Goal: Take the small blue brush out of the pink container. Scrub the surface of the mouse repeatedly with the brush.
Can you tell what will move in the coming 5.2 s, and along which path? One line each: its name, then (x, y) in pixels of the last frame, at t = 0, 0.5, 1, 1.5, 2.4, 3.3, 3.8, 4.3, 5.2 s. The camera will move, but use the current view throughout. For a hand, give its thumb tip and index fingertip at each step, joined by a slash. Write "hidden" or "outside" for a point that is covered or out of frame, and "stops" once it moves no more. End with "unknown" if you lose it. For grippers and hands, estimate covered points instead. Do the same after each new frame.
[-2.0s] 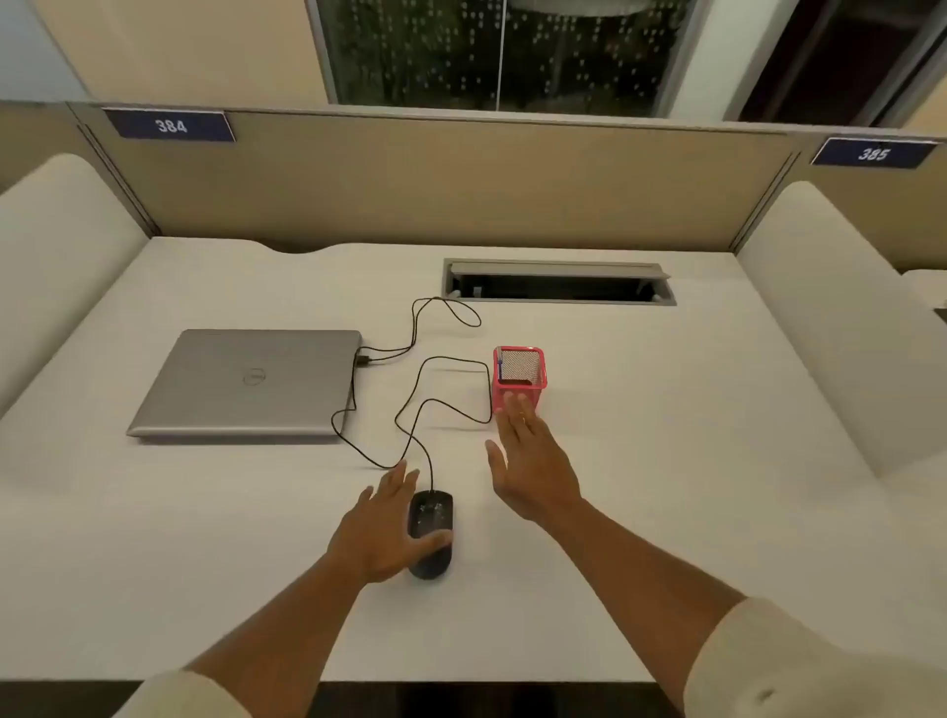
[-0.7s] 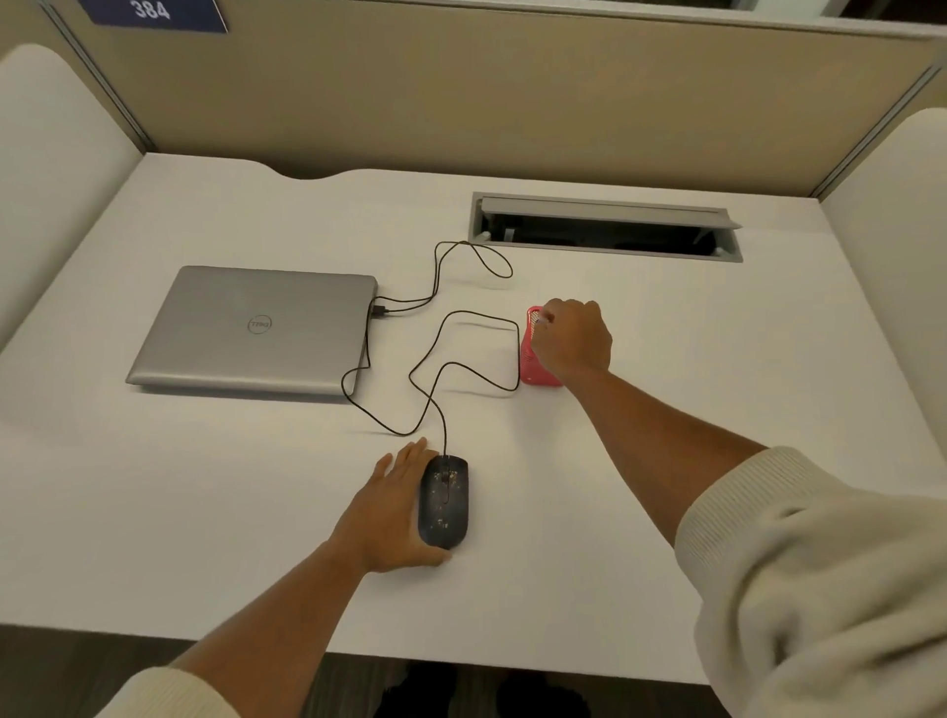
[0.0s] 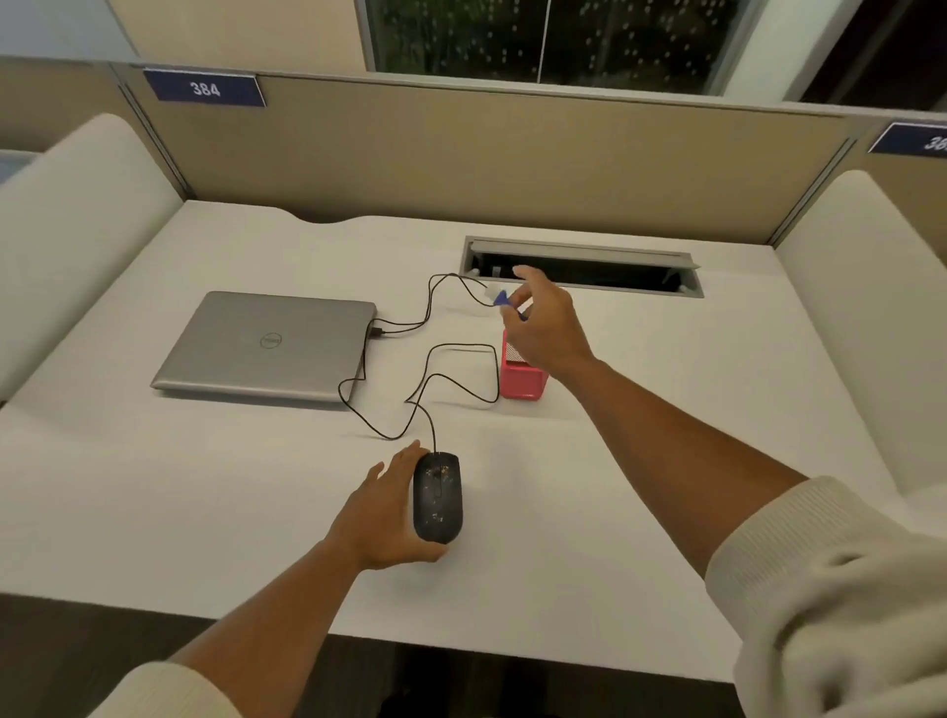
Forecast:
black wired mouse: (438, 497) (454, 553) (416, 611) outside outside outside outside outside outside
small blue brush: (505, 301) (473, 438) (438, 503) (375, 630) outside outside outside outside outside
left hand: (454, 555)/(432, 450) (480, 612)/(440, 494) (437, 681)/(413, 540) outside/(348, 639) outside/(366, 716) outside outside outside outside
right hand: (509, 309)/(508, 282) (492, 440)/(473, 434) (456, 505)/(450, 492) (380, 622)/(386, 601) outside outside outside outside outside

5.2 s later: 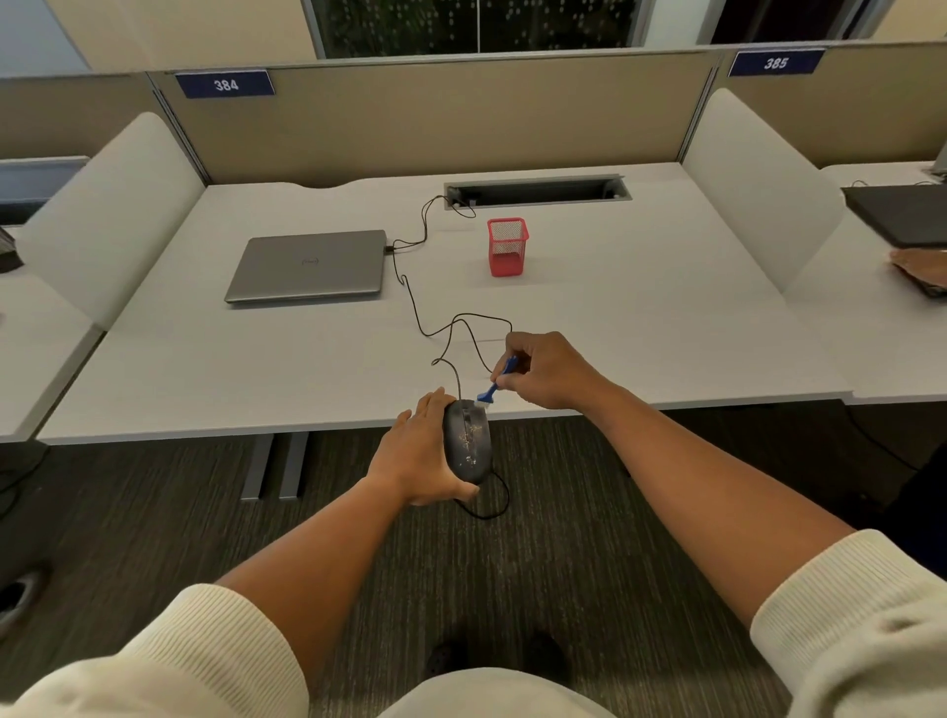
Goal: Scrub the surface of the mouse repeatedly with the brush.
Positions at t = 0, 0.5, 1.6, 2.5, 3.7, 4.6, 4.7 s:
black wired mouse: (466, 441) (469, 439) (476, 434) (481, 437) (480, 436) (478, 427) (480, 426)
small blue brush: (499, 380) (500, 395) (503, 392) (491, 386) (489, 420) (513, 405) (502, 411)
left hand: (485, 490)/(459, 403) (487, 488)/(461, 402) (492, 483)/(468, 397) (494, 486)/(471, 400) (493, 484)/(467, 403) (499, 473)/(460, 397) (500, 474)/(462, 397)
right hand: (500, 383)/(507, 375) (501, 395)/(508, 385) (506, 390)/(514, 380) (496, 385)/(502, 379) (490, 413)/(502, 403) (508, 402)/(525, 394) (499, 406)/(519, 396)

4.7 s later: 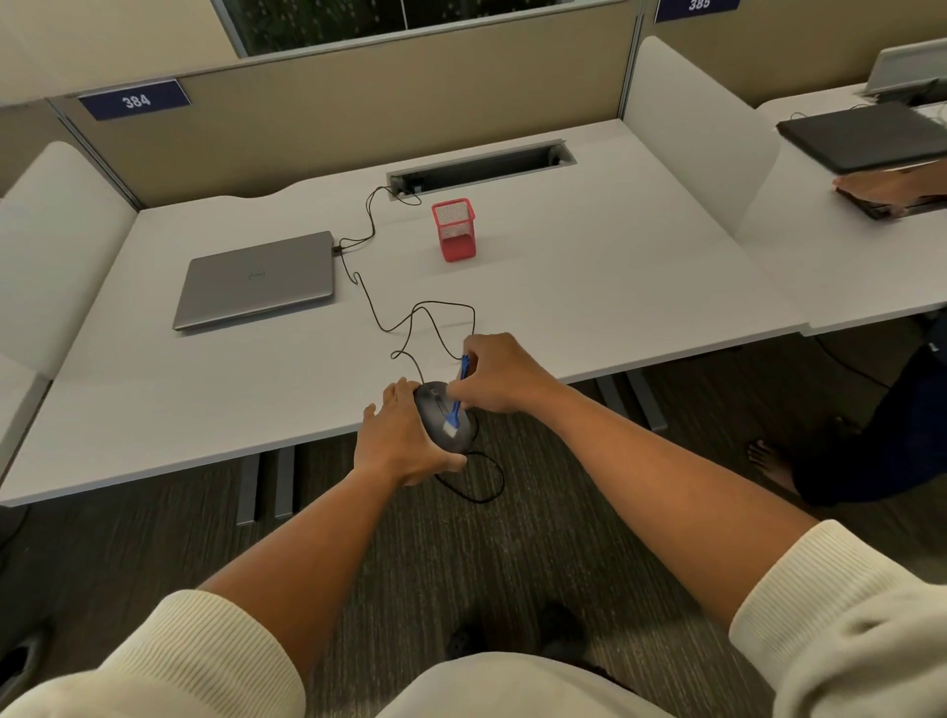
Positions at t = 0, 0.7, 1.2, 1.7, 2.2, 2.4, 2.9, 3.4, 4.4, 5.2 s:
black wired mouse: (444, 416) (445, 424) (460, 448) (476, 469) (488, 483) (491, 488) (500, 498) (494, 499) (482, 507) (464, 521)
small blue brush: (459, 398) (471, 409) (482, 417) (506, 426) (495, 452) (516, 446) (509, 453) (513, 426) (494, 439) (493, 462)
left hand: (470, 460)/(423, 390) (472, 470)/(430, 396) (479, 500)/(445, 409) (491, 520)/(464, 426) (502, 532)/(471, 433) (505, 539)/(475, 438) (519, 547)/(481, 447) (515, 550)/(476, 448) (496, 562)/(465, 453) (476, 580)/(449, 470)
right hand: (456, 393)/(473, 380) (467, 403)/(482, 389) (479, 409)/(492, 396) (502, 417)/(513, 408) (492, 438)/(505, 430) (507, 438)/(517, 427) (507, 441)/(517, 431) (512, 418)/(517, 409) (502, 427)/(506, 416) (495, 456)/(503, 453)

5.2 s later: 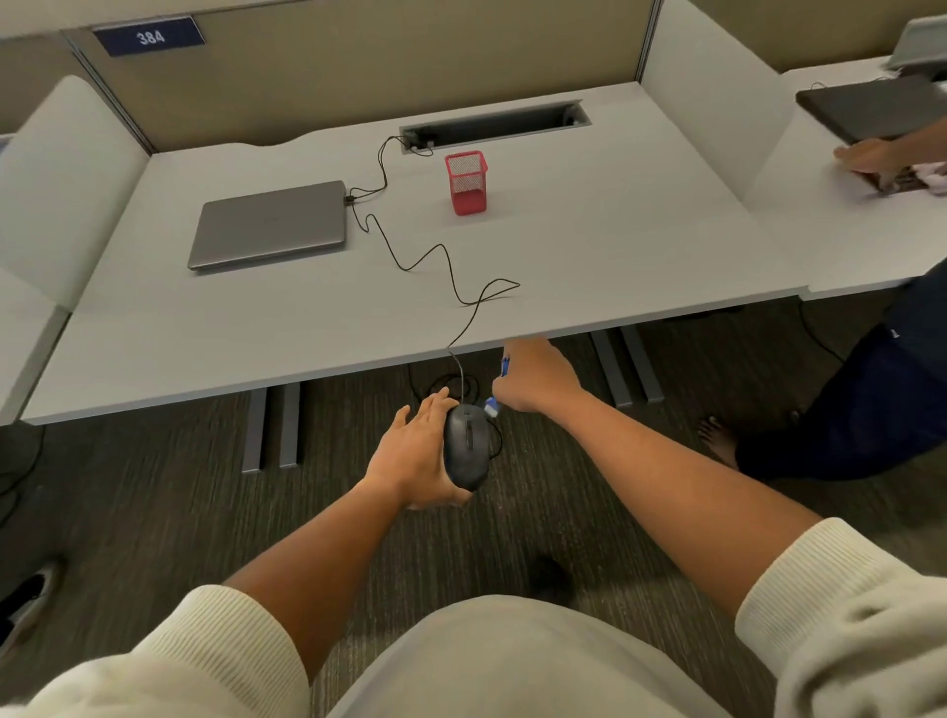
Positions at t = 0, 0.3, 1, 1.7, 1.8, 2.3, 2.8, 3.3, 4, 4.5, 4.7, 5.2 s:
small blue brush: (497, 389) (479, 412) (462, 435) (484, 413) (486, 440) (487, 432) (473, 411) (457, 391) (464, 394) (470, 406) (473, 394) (469, 403)
left hand: (477, 497)/(455, 400) (476, 501)/(453, 402) (475, 497)/(445, 402) (474, 501)/(441, 408) (473, 502)/(442, 408) (467, 498)/(437, 408) (463, 494)/(437, 401) (464, 488)/(435, 393) stops
right hand: (500, 384)/(508, 382) (486, 400)/(494, 396) (464, 431)/(473, 422) (488, 407)/(495, 403) (490, 435)/(493, 425) (492, 430)/(497, 423) (478, 407)/(483, 405) (458, 391)/(463, 392) (468, 394)/(470, 394) (475, 406)/(480, 404) (476, 393)/(481, 391) (472, 398)/(480, 395)

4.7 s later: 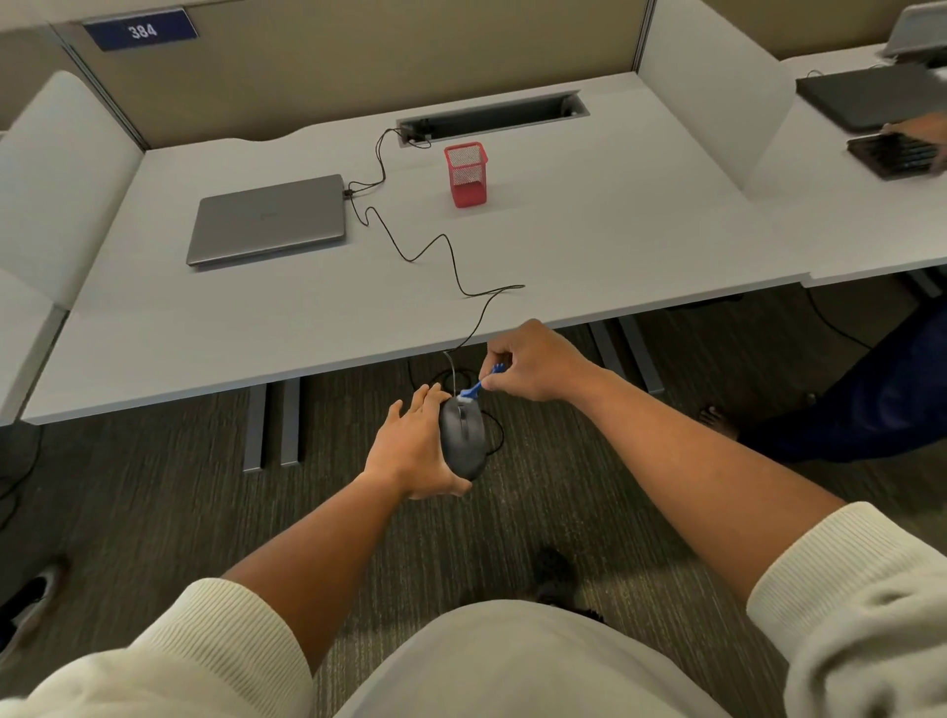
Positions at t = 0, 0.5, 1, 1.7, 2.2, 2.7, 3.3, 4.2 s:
small blue brush: (481, 383) (477, 393) (480, 375) (477, 384) (465, 385) (489, 416) (484, 415) (479, 404)
left hand: (475, 483)/(444, 388) (478, 481)/(446, 383) (475, 482)/(443, 383) (474, 481)/(442, 381) (469, 483)/(439, 382) (464, 483)/(435, 387) (457, 479)/(428, 386) (456, 481)/(429, 387)
right hand: (484, 382)/(489, 381) (480, 388)/(488, 385) (484, 372)/(490, 370) (482, 378)/(486, 376) (476, 380)/(480, 380) (495, 407)/(501, 399) (491, 406)/(497, 403) (486, 403)/(492, 399)

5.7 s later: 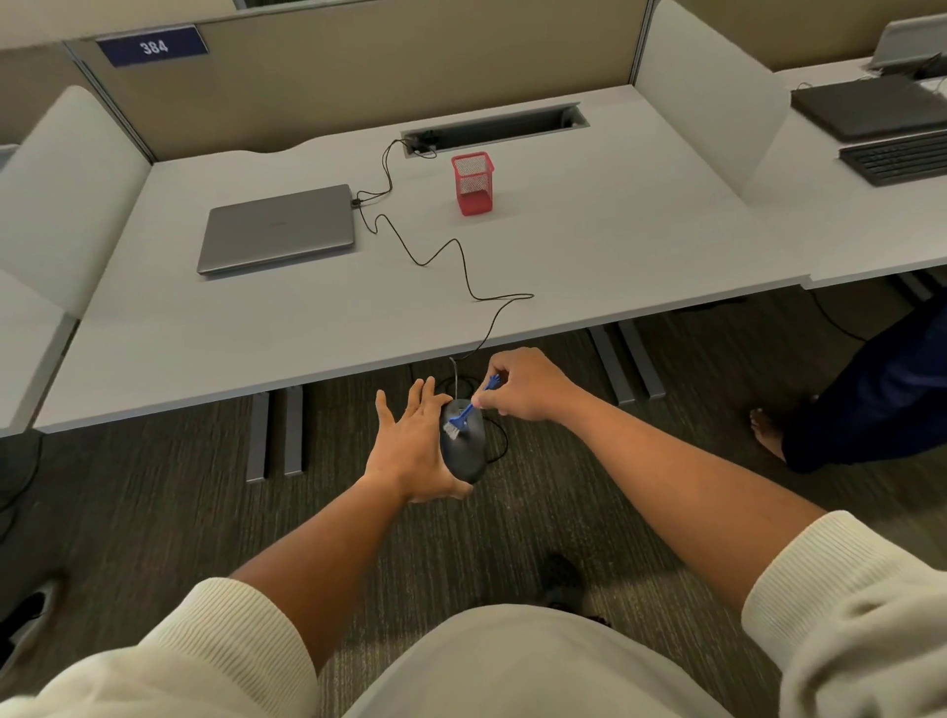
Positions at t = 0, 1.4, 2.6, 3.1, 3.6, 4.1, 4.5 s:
small blue brush: (471, 407) (469, 429) (478, 449) (490, 411) (457, 424) (457, 433) (470, 389)
right hand: (474, 401)/(487, 397) (472, 422)/(483, 415) (479, 442)/(486, 432) (496, 409)/(502, 405) (463, 417)/(474, 413) (458, 426)/(471, 420) (474, 384)/(482, 386)

